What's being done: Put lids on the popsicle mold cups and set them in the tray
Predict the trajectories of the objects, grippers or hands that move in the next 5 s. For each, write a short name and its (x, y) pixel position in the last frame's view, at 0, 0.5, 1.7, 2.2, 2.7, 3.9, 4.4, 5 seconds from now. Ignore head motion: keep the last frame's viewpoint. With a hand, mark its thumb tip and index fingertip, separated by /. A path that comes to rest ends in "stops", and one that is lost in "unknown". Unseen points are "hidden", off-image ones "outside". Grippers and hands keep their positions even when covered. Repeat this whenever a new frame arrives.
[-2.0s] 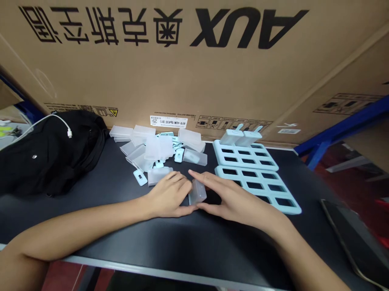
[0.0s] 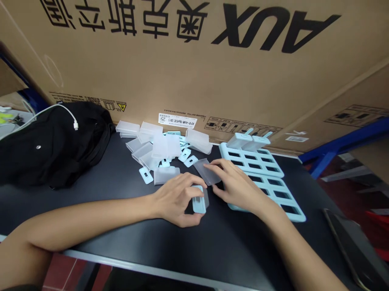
light blue slotted lid: (198, 200) (204, 207) (207, 202) (209, 202) (210, 202) (210, 200) (211, 191) (211, 186)
light blue popsicle stick: hidden hidden hidden hidden hidden (194, 128) (246, 177) (215, 183)
left hand: (201, 211)/(204, 197) (207, 226)/(198, 207) (208, 213)/(205, 205) (208, 211)/(206, 203) (202, 208)/(207, 202) (203, 207)/(207, 198) (204, 201)/(199, 191) (201, 198)/(198, 189)
right hand: (217, 183)/(205, 168) (190, 147)/(185, 148) (191, 148)/(186, 147) (192, 144)/(186, 144) (190, 142)/(186, 142) (195, 137)/(187, 119) (235, 178)/(242, 164) (208, 194)/(200, 181)

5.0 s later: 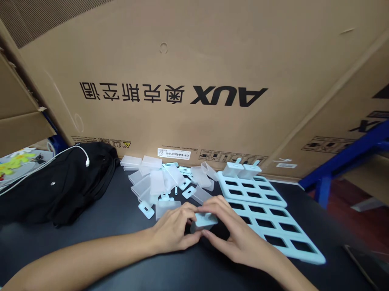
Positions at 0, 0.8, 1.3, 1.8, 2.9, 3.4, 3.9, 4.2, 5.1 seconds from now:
translucent popsicle mold cup: (204, 227) (271, 180) (268, 176) (267, 174) (267, 177) stops
light blue slotted lid: (206, 219) (288, 179) (276, 171) (274, 168) (273, 172) stops
light blue popsicle stick: (208, 215) (298, 178) (282, 168) (279, 164) hidden (278, 170) stops
translucent popsicle mold cup: (131, 162) (131, 162) (131, 162) (131, 162) (136, 162) (133, 165) (135, 165) (135, 166) (129, 176)
light blue slotted lid: (188, 192) (188, 192) (188, 192) (188, 192) (188, 192) (188, 192) (189, 193) (192, 195) (205, 205)
left hand: (201, 234)/(196, 223) (203, 244)/(202, 239) (203, 249)/(203, 248) (206, 260)/(210, 243) (134, 165)/(137, 161) (131, 172)/(128, 165) (137, 174)/(130, 165) (137, 175)/(134, 162) (159, 195)/(170, 187)
right hand: (207, 228)/(197, 214) (281, 182)/(281, 175) (277, 175)/(272, 169) (275, 171)/(269, 167) (270, 178)/(273, 170) (202, 201)/(203, 196) (191, 194)/(190, 191) (192, 187)/(189, 187) (210, 210)/(209, 211)

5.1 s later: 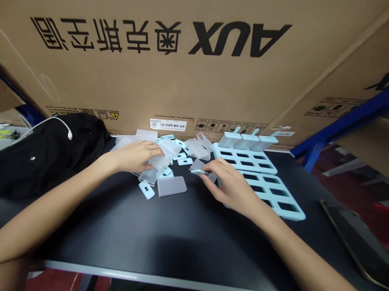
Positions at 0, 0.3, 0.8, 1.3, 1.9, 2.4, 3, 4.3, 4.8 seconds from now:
translucent popsicle mold cup: (159, 161) (165, 164) (174, 204) (172, 206) (167, 219) hidden hidden (179, 208) (180, 204)
light blue slotted lid: (198, 171) (202, 174) (187, 199) (183, 203) (177, 218) (179, 231) (179, 233) (185, 209) (180, 198)
light blue popsicle stick: hidden hidden hidden hidden hidden hidden hidden (192, 158) (195, 186)
left hand: (152, 166)/(163, 158) (164, 172)/(172, 157) (178, 212)/(177, 191) (182, 221)/(181, 183) (178, 243)/(186, 213) (182, 257)/(184, 225) (181, 255)/(186, 224) (183, 222)/(187, 206) (178, 208)/(183, 188)
right hand: (203, 176)/(202, 177) (203, 176)/(205, 180) (188, 197)/(191, 206) (182, 201)/(190, 212) (173, 216)/(182, 235) (188, 195)/(177, 191) (173, 163)/(177, 164) (188, 168)/(190, 172) (186, 195)/(188, 199)

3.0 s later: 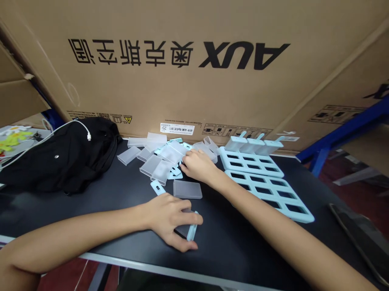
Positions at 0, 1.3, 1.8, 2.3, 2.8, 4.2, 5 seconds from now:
translucent popsicle mold cup: hidden (192, 203) (193, 200) (218, 185) (274, 157) (271, 155) (267, 154)
light blue slotted lid: (193, 227) (200, 202) (195, 193) (233, 180) (289, 155) (278, 148) (273, 148)
light blue popsicle stick: hidden (202, 158) (211, 182) (244, 177) (299, 155) (285, 143) (280, 143)
left hand: (194, 249)/(197, 221) (196, 217)/(200, 202) (190, 205)/(195, 186) (193, 209)/(191, 187) (188, 207)/(191, 210) (186, 210)/(205, 206) (185, 211)/(200, 209)
right hand: (182, 163)/(186, 165) (198, 168)/(200, 171) (199, 191)/(201, 195) (232, 184)/(222, 175) (291, 158)/(282, 152) (266, 157)/(280, 145) (255, 160)/(282, 146)

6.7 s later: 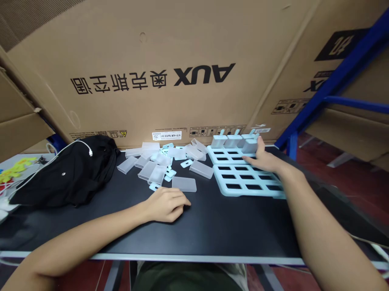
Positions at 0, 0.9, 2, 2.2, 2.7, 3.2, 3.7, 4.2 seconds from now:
translucent popsicle mold cup: (201, 169) (201, 169) (198, 174) (209, 182) (209, 190) (206, 183) (199, 186) (195, 186)
translucent popsicle mold cup: (184, 184) (196, 191) (186, 185) (178, 178) (180, 175) stops
light blue slotted lid: (187, 163) (187, 163) (189, 164) (198, 177) (191, 194) (193, 197) stops
left hand: (181, 204)/(189, 206) (187, 197)/(192, 189) (191, 202)/(187, 200) (189, 195)/(186, 195) (188, 194)/(189, 190) (189, 200)/(187, 199) (188, 198)/(186, 192) (187, 199)/(183, 194)
right hand: (242, 157)/(260, 139) (201, 176)/(199, 169) (200, 178)/(193, 171) (213, 189)/(206, 182) (213, 197)/(206, 190) (206, 189)/(203, 182) (201, 191)/(197, 187) (199, 191)/(201, 189)

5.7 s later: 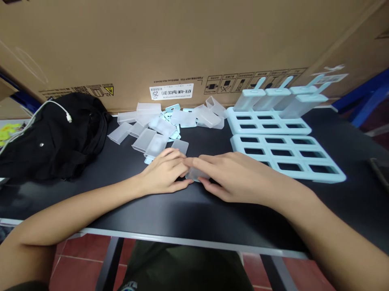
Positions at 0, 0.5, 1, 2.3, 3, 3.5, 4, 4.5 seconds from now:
translucent popsicle mold cup: (196, 172) (196, 173) (200, 169) (207, 168) (206, 152) (209, 153) stops
light blue slotted lid: (194, 179) (193, 179) (196, 176) (202, 176) (199, 158) (202, 160) stops
left hand: (193, 180)/(181, 178) (191, 179)/(184, 173) (187, 177)/(184, 171) (186, 177)/(185, 172) (183, 170)/(177, 166) (174, 141)/(174, 142) (179, 134)/(177, 136) (175, 134)/(176, 135)
right hand: (206, 176)/(192, 169) (202, 176)/(192, 169) (203, 176)/(192, 163) (204, 171)/(200, 162) (204, 156)/(202, 147) (207, 156)/(206, 148) (209, 157)/(210, 152) (207, 157)/(208, 152)

